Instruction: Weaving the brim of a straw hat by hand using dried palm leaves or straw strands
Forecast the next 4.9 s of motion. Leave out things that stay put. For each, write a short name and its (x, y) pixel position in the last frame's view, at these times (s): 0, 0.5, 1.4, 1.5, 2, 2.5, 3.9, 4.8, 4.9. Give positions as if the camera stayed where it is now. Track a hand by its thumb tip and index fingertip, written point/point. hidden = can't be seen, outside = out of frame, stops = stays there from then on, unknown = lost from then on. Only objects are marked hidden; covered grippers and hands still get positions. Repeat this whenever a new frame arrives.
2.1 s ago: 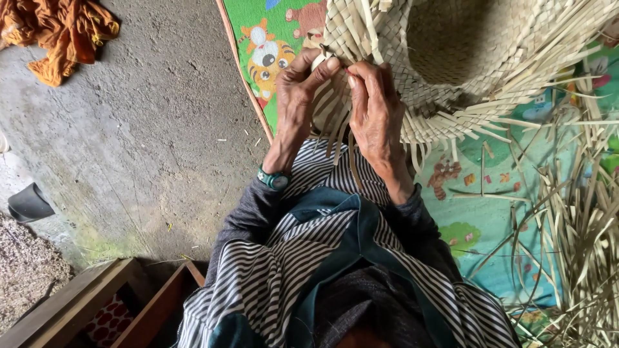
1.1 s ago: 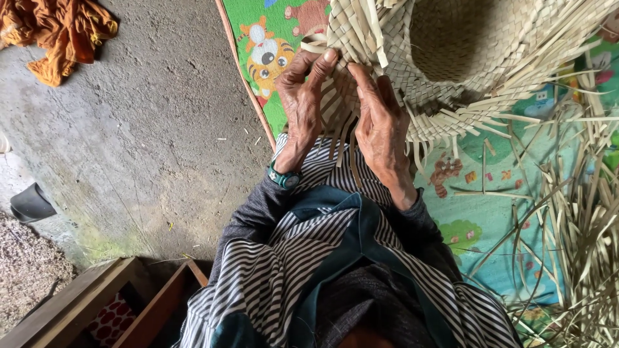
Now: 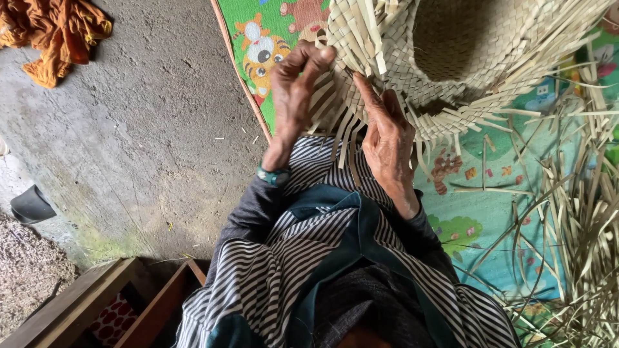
woven straw hat: (451, 49) (444, 49) (444, 52) (444, 52) (444, 53) (435, 54) (436, 58) stops
thin metal weaving needle with red handle: (349, 72) (346, 69) (364, 87) (364, 87) (370, 95) hidden (351, 85) stops
left hand: (324, 58)/(326, 59) (334, 79)/(328, 66) (334, 61)/(325, 68) (334, 59)/(325, 67) (331, 60)/(324, 64) (332, 48)/(323, 61) (336, 86)/(336, 77) (338, 81)/(309, 91) (337, 82)/(316, 91)
right hand: (373, 114)/(357, 76) (365, 105)/(354, 71) (378, 112)/(372, 88) (380, 116)/(374, 91) (387, 125)/(378, 97) (385, 145)/(381, 150) (376, 111)/(358, 86) (369, 97)/(360, 84) (370, 94)/(359, 84)

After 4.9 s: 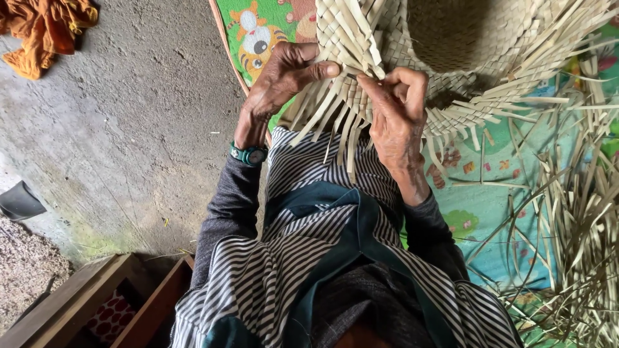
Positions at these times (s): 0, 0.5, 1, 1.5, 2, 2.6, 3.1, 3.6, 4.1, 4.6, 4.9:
woven straw hat: (443, 47) (446, 47) (444, 48) (446, 47) (464, 36) (451, 34) (455, 34) (457, 31) stops
thin metal weaving needle with red handle: (352, 74) (348, 69) (343, 75) (348, 73) (349, 66) (347, 65) (348, 61) (345, 56) (346, 59) stops
left hand: (335, 72)/(313, 82) (328, 71)/(315, 85) (323, 79)/(312, 84) (333, 78)/(340, 71) (337, 73)/(326, 89) (335, 65)/(323, 84) (314, 67)/(319, 58) (304, 86)/(302, 83) (312, 59)/(314, 48) (323, 66)/(326, 65) (318, 73)/(317, 67)

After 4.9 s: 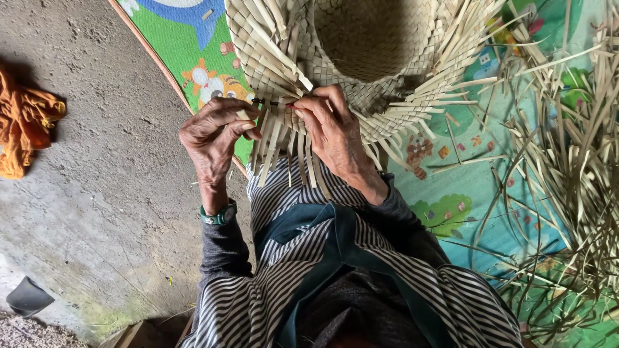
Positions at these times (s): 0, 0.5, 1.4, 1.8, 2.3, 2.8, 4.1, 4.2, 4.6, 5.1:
thin metal weaving needle with red handle: (274, 103) (274, 103) (276, 105) (277, 107) (279, 94) hidden (305, 102) (306, 103) (309, 108) (297, 98)
left hand: (251, 121)/(250, 116) (253, 106)/(253, 102) (258, 103)/(257, 97) (261, 104)/(249, 98) (256, 92)/(244, 83) (269, 99)/(268, 89) (250, 84)/(255, 81) (251, 84)/(256, 81) (253, 85)/(251, 102) (266, 96)/(252, 115)
right hand: (298, 110)/(295, 108) (299, 110)/(294, 107) (300, 110)/(296, 106) (295, 110)/(291, 106) (299, 106)/(286, 92) (294, 105)/(284, 92) (329, 113)/(315, 104) (331, 117)/(316, 106) (328, 120)/(324, 112) (321, 108)/(313, 95)

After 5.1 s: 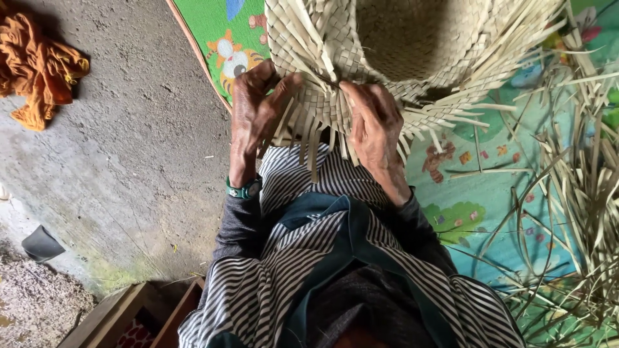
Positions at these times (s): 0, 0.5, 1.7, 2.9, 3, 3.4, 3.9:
left hand: (302, 78)/(284, 95) (299, 83)/(287, 103) (297, 74)/(292, 80) (292, 83)/(295, 79) (293, 83)/(296, 78) (308, 80)/(292, 101) (310, 85)/(281, 105)
right hand: (352, 98)/(347, 84) (351, 101)/(337, 88) (358, 110)/(335, 97) (354, 101)/(337, 83) (355, 101)/(338, 83) (353, 103)/(332, 85) (358, 91)/(334, 81)

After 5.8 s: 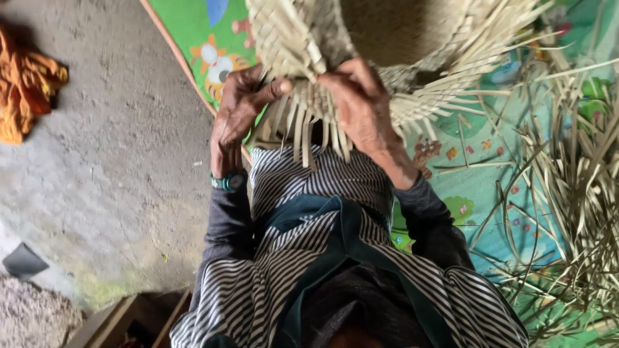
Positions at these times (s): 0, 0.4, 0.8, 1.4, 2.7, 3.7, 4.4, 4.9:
thin metal weaving needle with red handle: hidden (304, 79) (304, 77) (303, 80) (301, 86) (297, 81) (297, 91) (298, 89)
left hand: (256, 81)/(271, 71) (281, 89)/(271, 98) (287, 87)/(269, 104) (281, 77)/(280, 98) (286, 98)/(261, 111) (268, 92)/(268, 81) (274, 99)/(274, 94) (279, 88)/(280, 83)

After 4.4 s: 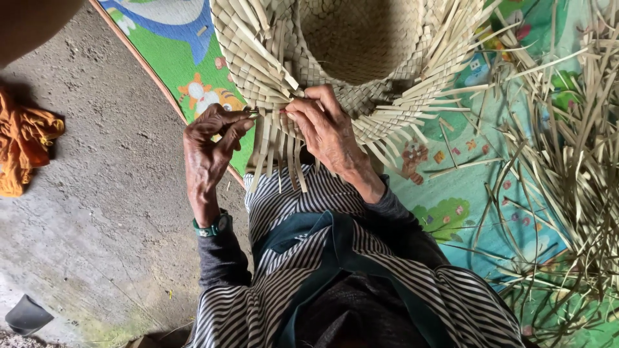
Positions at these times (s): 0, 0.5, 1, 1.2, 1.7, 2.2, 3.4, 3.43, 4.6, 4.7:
thin metal weaving needle with red handle: (271, 112) (271, 110) (272, 109) (273, 110) (277, 106) (270, 97) hidden hidden hidden hidden
left hand: (250, 123)/(250, 118) (253, 112)/(254, 107) (253, 112)/(254, 107) (253, 111)/(254, 108) (265, 106)/(240, 96) (250, 93)/(225, 86) (251, 91)/(260, 91) (252, 92)/(259, 90) (253, 93)/(259, 102) (255, 95)/(259, 104)
right hand: (292, 110)/(288, 105) (292, 110)/(289, 105) (294, 109)/(291, 104) (295, 109)/(292, 105) (292, 108)/(289, 104) (296, 102)/(283, 95) (295, 108)/(269, 92) (295, 107)/(269, 93) (310, 122)/(281, 101) (306, 120)/(287, 103)

